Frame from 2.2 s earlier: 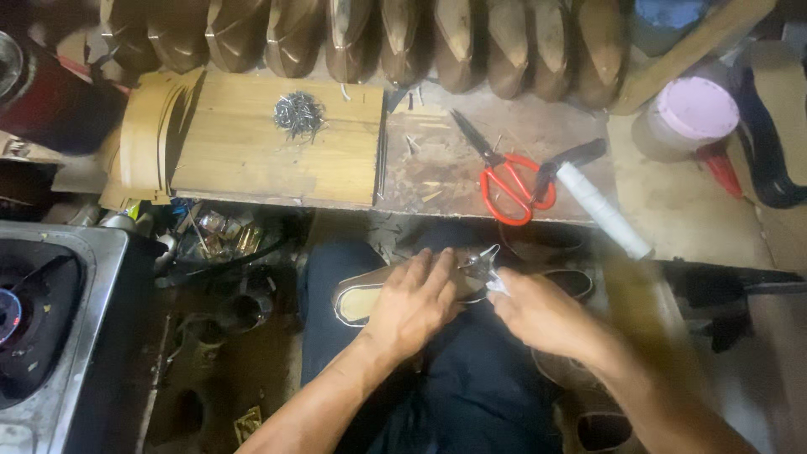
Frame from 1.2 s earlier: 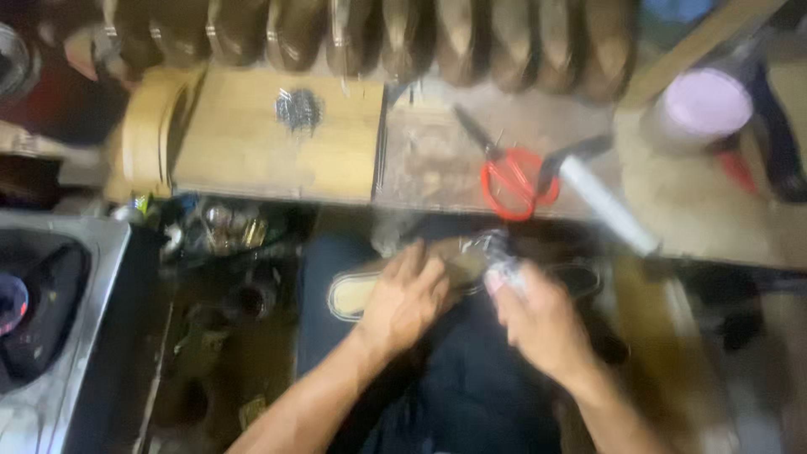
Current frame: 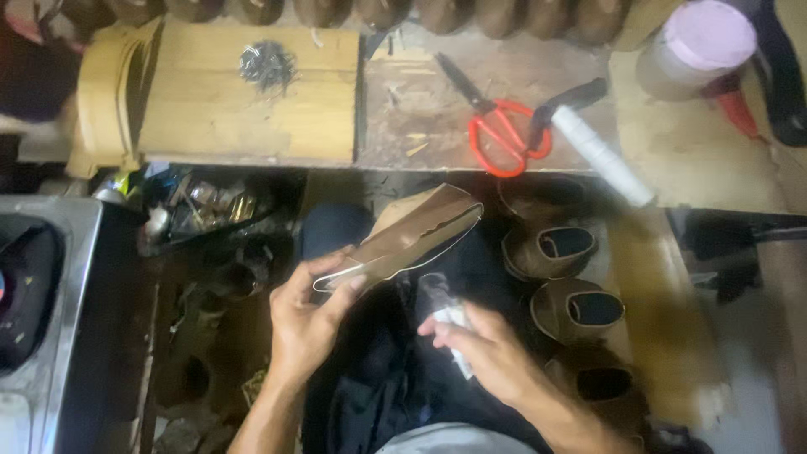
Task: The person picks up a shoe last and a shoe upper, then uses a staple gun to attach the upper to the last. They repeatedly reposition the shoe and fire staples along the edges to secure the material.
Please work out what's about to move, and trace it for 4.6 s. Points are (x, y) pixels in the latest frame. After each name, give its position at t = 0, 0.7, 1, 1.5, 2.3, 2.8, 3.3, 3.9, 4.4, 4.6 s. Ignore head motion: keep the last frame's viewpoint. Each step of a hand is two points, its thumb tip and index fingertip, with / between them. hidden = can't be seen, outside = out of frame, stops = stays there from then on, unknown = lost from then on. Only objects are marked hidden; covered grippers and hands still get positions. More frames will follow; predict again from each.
brown shoe upper on a last: (401, 240) (413, 249) (414, 248) (401, 237) (402, 235) (407, 232) (409, 236) (403, 233) (394, 236) (385, 251)
lasting pliers with white handles: (446, 319) (419, 331) (404, 319) (401, 302) (405, 293) (407, 285) (398, 280) (461, 335) (411, 290) (504, 251)
left hand: (362, 275)/(349, 251) (369, 320)/(367, 292) (363, 306)/(359, 277) (347, 301)/(352, 265) (356, 288)/(358, 257) (370, 266)/(368, 249) (357, 277)/(359, 234) (357, 293)/(353, 233) (357, 293)/(347, 234) (335, 302)/(343, 247)
right hand: (442, 329)/(428, 318) (423, 352)/(413, 326) (401, 328)/(398, 301) (410, 320)/(417, 311) (404, 301)/(397, 277) (426, 303)/(429, 294) (407, 296)/(412, 285) (403, 314)/(406, 306) (413, 297)/(423, 303) (486, 258)/(479, 254)

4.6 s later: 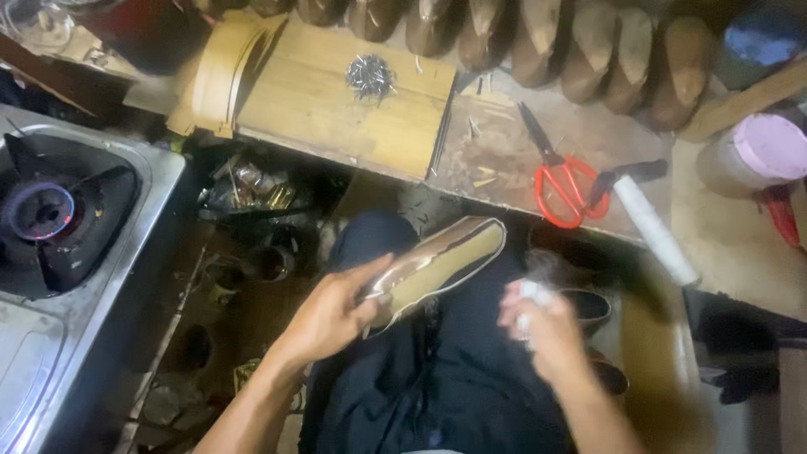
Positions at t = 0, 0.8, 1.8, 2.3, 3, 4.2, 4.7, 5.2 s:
brown shoe upper on a last: (431, 269) (416, 300) (131, 229) (27, 205) (367, 304) (441, 328) (439, 331) (454, 333)
lasting pliers with white handles: (533, 298) (506, 373) (227, 207) (62, 184) (475, 332) (514, 278) (435, 103) (498, 293)
left hand: (373, 305)/(391, 255) (362, 286)/(373, 261) (363, 281)/(381, 267) (366, 278)/(382, 262) (354, 290)/(345, 247) (448, 305)/(441, 266) (446, 299)/(437, 263) (465, 305)/(451, 259)
right hand: (515, 300)/(508, 295) (471, 360)/(488, 326) (205, 240)/(215, 196) (80, 209)/(75, 174) (452, 323)/(443, 328) (511, 294)/(518, 296) (441, 123)/(442, 123) (507, 304)/(496, 300)

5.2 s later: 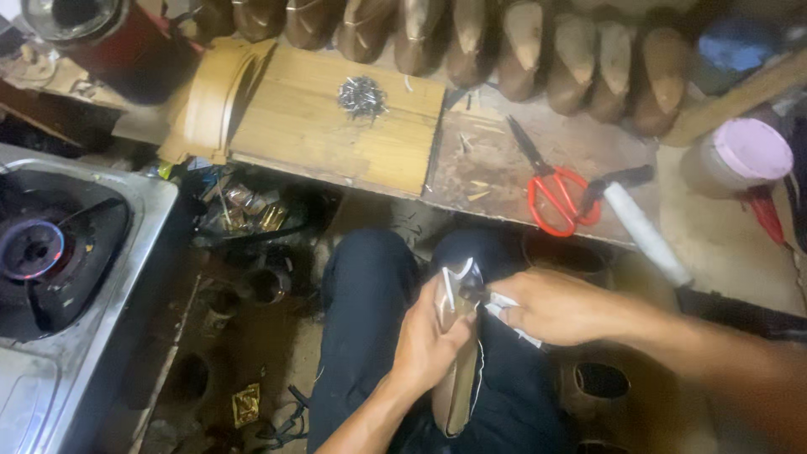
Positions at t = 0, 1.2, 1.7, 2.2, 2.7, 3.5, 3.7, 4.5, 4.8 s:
brown shoe upper on a last: (458, 347) (471, 356) (462, 354) (468, 362) (471, 362) (479, 364) (475, 362) (469, 362) (478, 366)
lasting pliers with white handles: (499, 304) (520, 312) (506, 321) (499, 298) (522, 275) (530, 311) (525, 309) (522, 318) (535, 317)
left hand: (467, 318)/(450, 273) (486, 308)/(483, 279) (469, 291)/(470, 269) (474, 300)/(477, 278) (481, 308)/(479, 279) (496, 320)/(489, 280) (489, 314)/(486, 280) (482, 300)/(487, 277) (497, 312)/(494, 285)
right hand: (508, 315)/(497, 311) (533, 329)/(520, 315) (506, 333)/(498, 294) (489, 301)/(494, 263) (512, 295)/(514, 296) (558, 326)/(522, 302) (556, 326)/(522, 295) (539, 331)/(529, 306) (547, 331)/(533, 309)

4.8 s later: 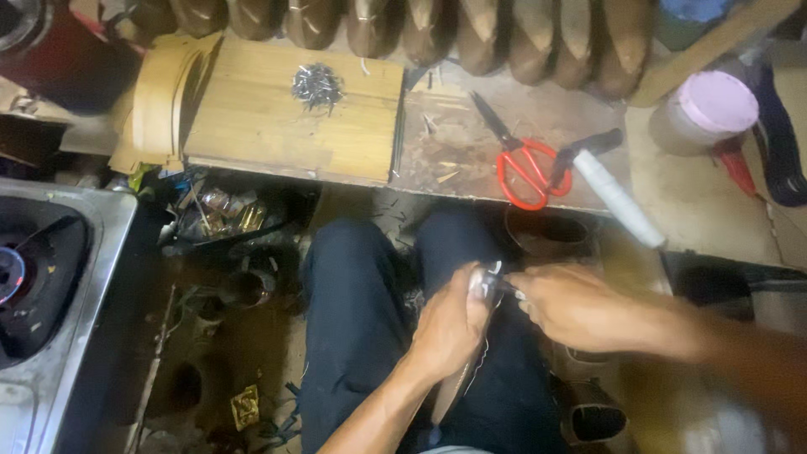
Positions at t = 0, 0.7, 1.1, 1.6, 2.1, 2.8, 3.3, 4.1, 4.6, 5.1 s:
brown shoe upper on a last: (463, 347) (465, 349) (462, 347) (457, 346) (456, 346) (458, 351) (470, 352) (447, 355) (444, 359) (445, 345)
lasting pliers with white handles: (516, 293) (517, 300) (516, 301) (508, 314) (504, 314) (501, 319) (527, 324) (482, 338) (481, 403) (475, 397)
left hand: (477, 291)/(473, 265) (477, 291)/(475, 265) (475, 295)/(471, 265) (472, 291)/(470, 263) (472, 290)/(475, 260) (472, 297)/(477, 271) (485, 313)/(479, 278) (452, 296)/(460, 280) (435, 301)/(439, 279) (438, 285)/(437, 253)
right hand: (529, 305)/(514, 284) (532, 314)/(521, 293) (520, 314)/(497, 277) (511, 322)/(499, 276) (508, 329)/(507, 297) (505, 335)/(506, 307) (532, 343)/(515, 324) (481, 352)/(490, 343) (477, 404)/(476, 354) (604, 193)/(616, 170)

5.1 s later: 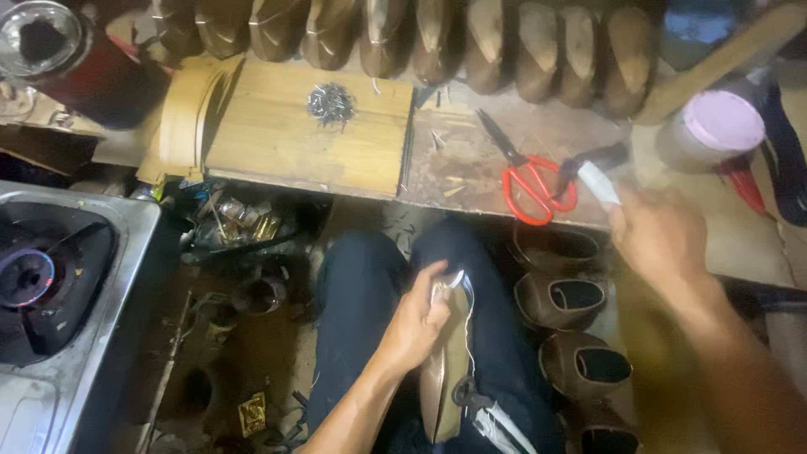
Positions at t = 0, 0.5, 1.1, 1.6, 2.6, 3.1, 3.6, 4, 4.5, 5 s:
brown shoe upper on a last: (449, 357) (442, 355) (441, 356) (438, 348) (438, 342) (436, 341) (438, 350) (438, 346) (433, 343) (430, 341)
hammer with white handle: (609, 197) (505, 307) (495, 315) (484, 293) (555, 301) (462, 317) (485, 308) (476, 299) (522, 270) (651, 206)
left hand: (444, 297)/(443, 265) (435, 294)/(435, 268) (436, 289)/(438, 269) (398, 258)/(440, 261) (396, 256)/(443, 263) (388, 257)/(440, 262) (387, 256)/(441, 259) (390, 257)/(440, 259) (407, 259)/(435, 256) (428, 267)/(417, 267)
right hand: (610, 208)/(622, 186) (498, 331)/(495, 312) (501, 331)/(496, 322) (487, 319)/(491, 289) (499, 318)/(503, 278) (478, 327)/(478, 310) (493, 320)/(488, 313) (481, 328)/(480, 291) (521, 294)/(535, 280) (634, 235)/(647, 210)

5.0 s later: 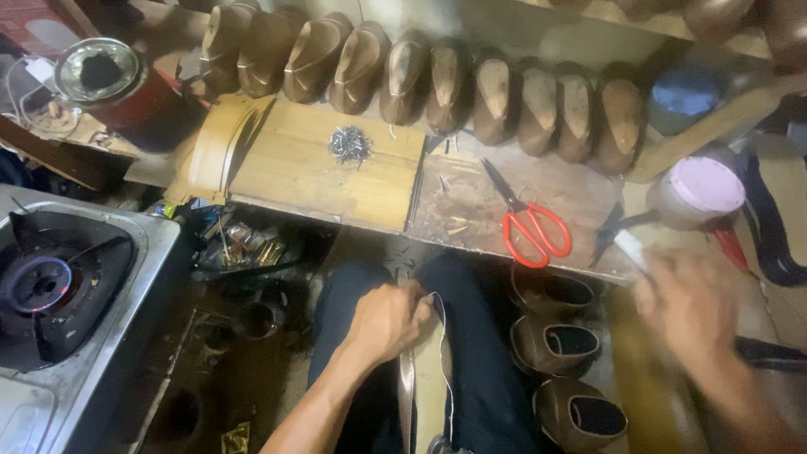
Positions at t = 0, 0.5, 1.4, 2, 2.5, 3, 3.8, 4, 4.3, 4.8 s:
brown shoe upper on a last: (426, 376) (425, 381) (415, 380) (415, 378) (414, 340) (444, 338) (435, 317) (420, 298) (399, 305) (411, 324)
lasting pliers with white handles: (441, 448) (477, 451) (619, 396) (631, 368) (541, 360) (524, 372) (517, 347) (477, 313) (425, 319) (466, 399)
hammer with white handle: (641, 257) (657, 271) stops
left hand: (429, 301)/(417, 301) (425, 339)/(426, 309) (407, 327)/(406, 304) (406, 326)/(407, 304) (411, 306)/(404, 275) (453, 352)/(445, 301) (448, 333)/(431, 283) (415, 308)/(408, 251) (377, 296)/(386, 258) (423, 317)/(420, 279)
right hand: (627, 284)/(639, 261) outside/(472, 443) (560, 356)/(543, 345) (554, 350)/(537, 341) (516, 356)/(465, 328) (495, 394)/(470, 382) (492, 346)/(482, 311) (479, 315)/(465, 276) (440, 326)/(431, 283) (465, 357)/(460, 349)

